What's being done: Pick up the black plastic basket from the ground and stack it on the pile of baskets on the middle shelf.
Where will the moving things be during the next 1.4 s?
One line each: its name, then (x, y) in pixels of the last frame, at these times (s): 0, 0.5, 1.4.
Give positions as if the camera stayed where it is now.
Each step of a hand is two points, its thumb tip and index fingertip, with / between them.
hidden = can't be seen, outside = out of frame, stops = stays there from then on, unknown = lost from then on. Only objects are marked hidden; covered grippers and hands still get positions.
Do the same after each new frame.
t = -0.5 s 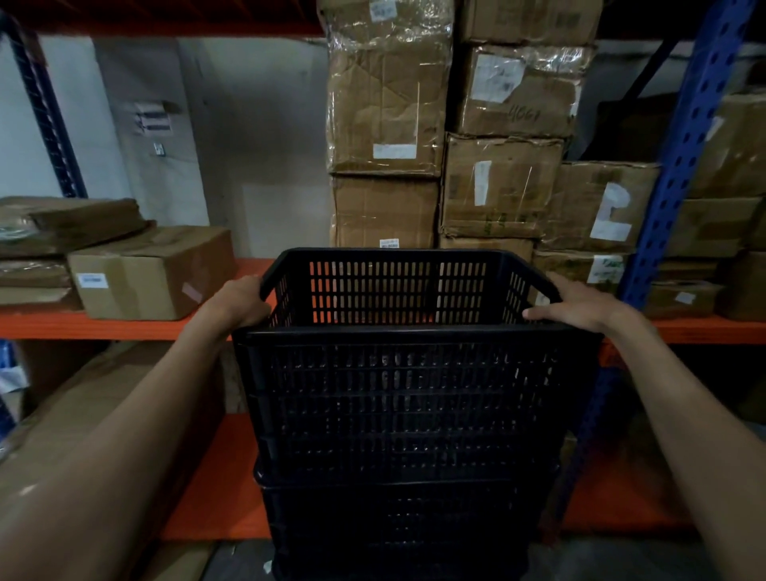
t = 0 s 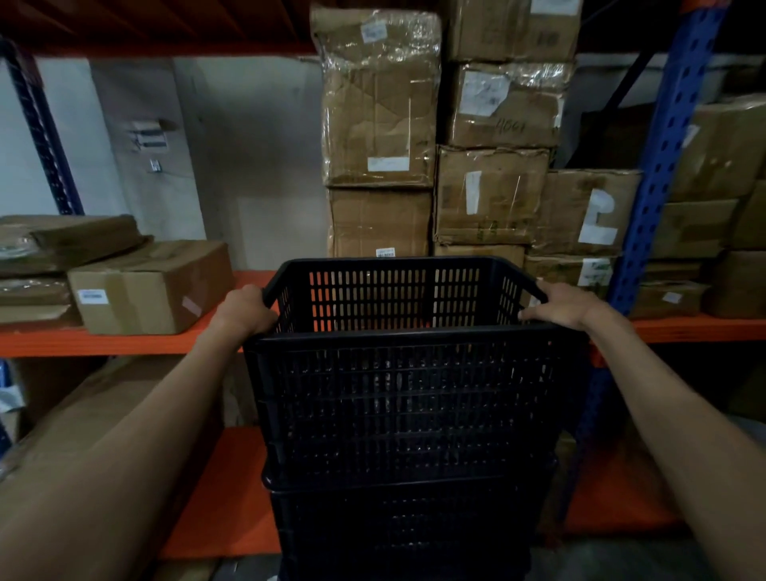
black plastic basket: (409, 374) (408, 375) (401, 389)
left hand: (268, 317)/(264, 306) (314, 312)/(293, 310) (289, 314)/(285, 300)
right hand: (511, 313)/(528, 293) (542, 290)/(546, 309) (539, 318)/(538, 298)

